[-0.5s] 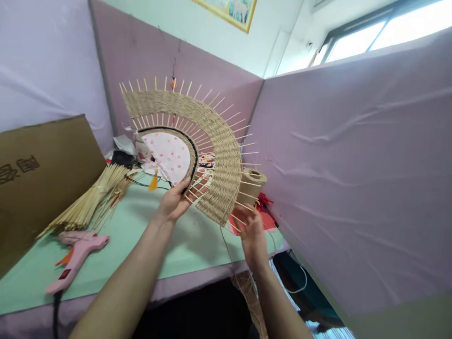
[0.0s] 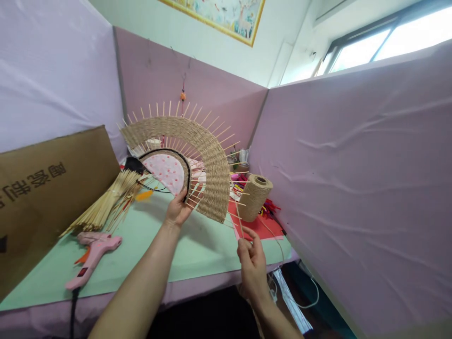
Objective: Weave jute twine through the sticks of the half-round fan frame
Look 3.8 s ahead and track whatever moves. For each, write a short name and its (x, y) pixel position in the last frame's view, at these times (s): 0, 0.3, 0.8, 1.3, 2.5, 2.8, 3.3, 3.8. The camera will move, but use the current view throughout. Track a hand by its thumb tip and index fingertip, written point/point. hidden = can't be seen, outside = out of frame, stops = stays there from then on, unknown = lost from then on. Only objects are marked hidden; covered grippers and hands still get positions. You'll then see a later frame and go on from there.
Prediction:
half-round woven fan frame: (194, 141) (197, 142) (198, 139) (201, 134) (202, 141) (200, 143) (198, 146) (192, 144)
loose strand of jute twine: (242, 232) (234, 227) (241, 243) (238, 204) (244, 209) (237, 216) stops
right hand: (241, 239)/(241, 228) (239, 242)/(234, 230) (253, 227)/(252, 225) (242, 202)/(241, 204) (248, 214)/(243, 211) (241, 220)/(235, 215) (242, 222)/(236, 220) (243, 227)/(238, 218)

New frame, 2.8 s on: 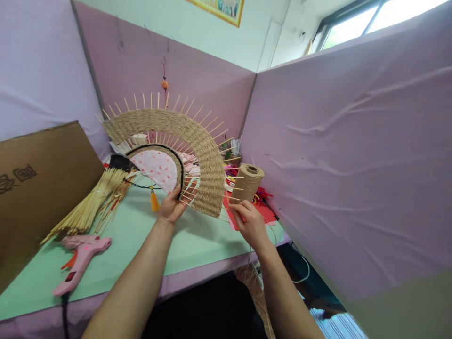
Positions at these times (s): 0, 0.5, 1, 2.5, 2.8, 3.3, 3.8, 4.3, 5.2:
half-round woven fan frame: (183, 134) (181, 137) (174, 135) (178, 137) (177, 137) (180, 141) (185, 143) (192, 145) (196, 151)
loose strand of jute twine: (230, 206) (232, 208) (231, 209) (223, 214) (232, 208) (238, 209) (238, 213) (245, 209) (238, 212)
left hand: (179, 187)/(183, 175) (178, 187)/(182, 175) (177, 185)/(181, 173) (185, 187)/(190, 176) (184, 187)/(188, 176) (183, 187)/(188, 176) (184, 188)/(189, 177) (188, 190)/(193, 179) (191, 190)/(197, 180)
right hand: (232, 210)/(226, 206) (234, 212)/(228, 210) (234, 217)/(229, 209) (225, 220)/(221, 218) (236, 214)/(232, 212) (241, 209)/(240, 212) (241, 211)/(242, 212) (246, 210)/(246, 209) (239, 212)/(240, 213)

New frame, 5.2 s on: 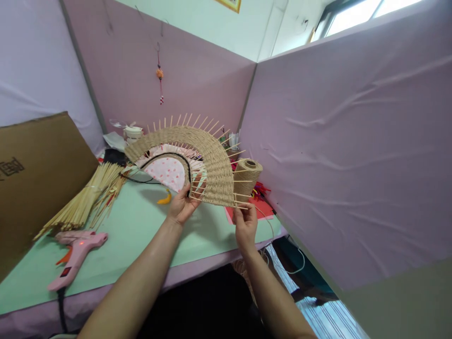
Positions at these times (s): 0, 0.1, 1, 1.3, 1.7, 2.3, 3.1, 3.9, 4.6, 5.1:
half-round woven fan frame: (194, 144) (190, 143) (186, 137) (183, 137) (181, 136) (205, 142) (214, 150) (207, 153) (210, 163) (203, 166)
loose strand of jute twine: (236, 206) (236, 208) (229, 205) (233, 202) (235, 201) (242, 209) (243, 197) (239, 208) (238, 199) (227, 184)
left hand: (189, 184)/(194, 174) (187, 184)/(192, 173) (188, 184)/(194, 173) (189, 184)/(193, 172) (188, 184)/(192, 172) (193, 187)/(199, 177) (194, 193)/(200, 183) (186, 196)/(193, 186) (189, 204)/(197, 193) (184, 201)/(190, 196)
right hand: (237, 206)/(239, 207) (238, 207)/(237, 209) (230, 203)/(232, 206) (233, 201)/(234, 208) (236, 200)/(235, 205) (239, 204)/(237, 200) (240, 201)/(241, 199) (245, 205)/(257, 209) (240, 199)/(241, 202) (227, 184)/(229, 190)

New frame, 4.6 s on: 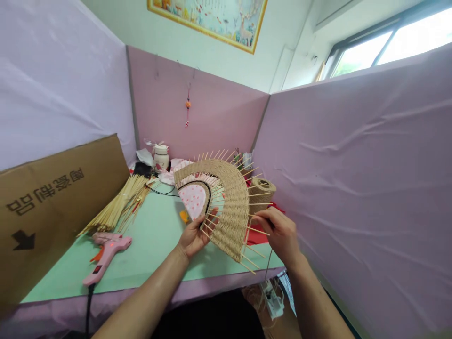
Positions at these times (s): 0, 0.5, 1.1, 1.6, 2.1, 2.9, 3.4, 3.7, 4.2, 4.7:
half-round woven fan frame: (226, 180) (220, 183) (221, 202) (224, 206) (224, 206) (223, 204) (223, 206) (223, 206) (224, 208) (222, 210)
loose strand of jute twine: (253, 217) (243, 200) (245, 229) (251, 239) (255, 244) (261, 240) (258, 228) (256, 225) (243, 224) (240, 226)
left hand: (205, 217)/(213, 208) (201, 214)/(207, 210) (224, 245)/(232, 244) (225, 251)/(233, 252) (225, 254)/(228, 252) (221, 256)/(224, 254) (220, 258)/(221, 256) (220, 258)/(222, 256) (223, 261)/(231, 258) (215, 267)/(222, 265)
right hand: (256, 216)/(256, 220) (243, 201)/(245, 206) (246, 228)/(248, 232) (252, 237)/(257, 236) (255, 242)/(260, 238) (263, 238)/(263, 241) (259, 226)/(259, 229) (256, 223)/(256, 226) (241, 221)/(240, 223) (239, 222)/(239, 226)

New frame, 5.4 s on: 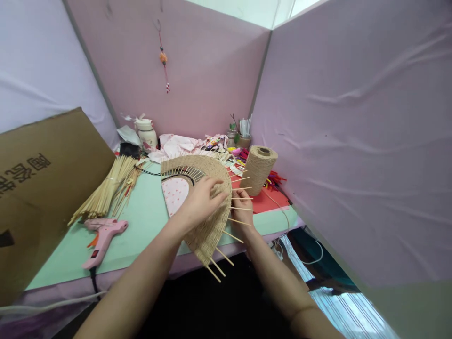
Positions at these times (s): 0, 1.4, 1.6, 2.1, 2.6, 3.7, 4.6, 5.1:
half-round woven fan frame: (217, 179) (159, 191) (158, 190) (151, 191) stops
loose strand of jute twine: (234, 192) (175, 194) (172, 194) (203, 193) (183, 153) (164, 154) (154, 145) (139, 127)
left hand: (225, 194)/(224, 186) (181, 203)/(173, 190) (178, 203)/(176, 191) (174, 205)/(174, 202) (175, 206)/(175, 203) (176, 209)/(165, 199) (160, 188)/(163, 175) (160, 188)/(166, 176)
right hand: (231, 190)/(231, 195) (172, 190)/(185, 177) (175, 192)/(182, 177) (219, 202)/(222, 198) (181, 147)/(188, 151) (160, 146)/(167, 151) (151, 140)/(161, 142) (137, 122)/(146, 128)

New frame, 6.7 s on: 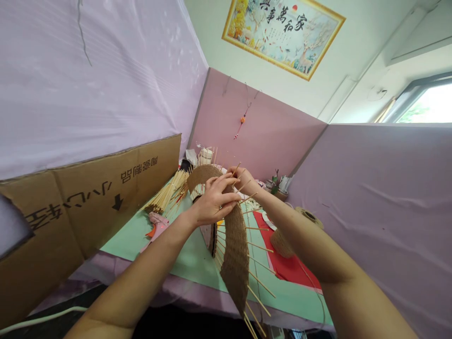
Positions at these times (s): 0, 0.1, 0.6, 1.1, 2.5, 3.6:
loose strand of jute twine: (232, 170) (232, 171) (234, 173) (239, 156) hidden (225, 152)
left hand: (233, 201)/(241, 201) (235, 203)/(242, 201) (244, 204)/(241, 205) (245, 207)/(241, 207) (225, 175)/(227, 174) (230, 177)/(232, 176)

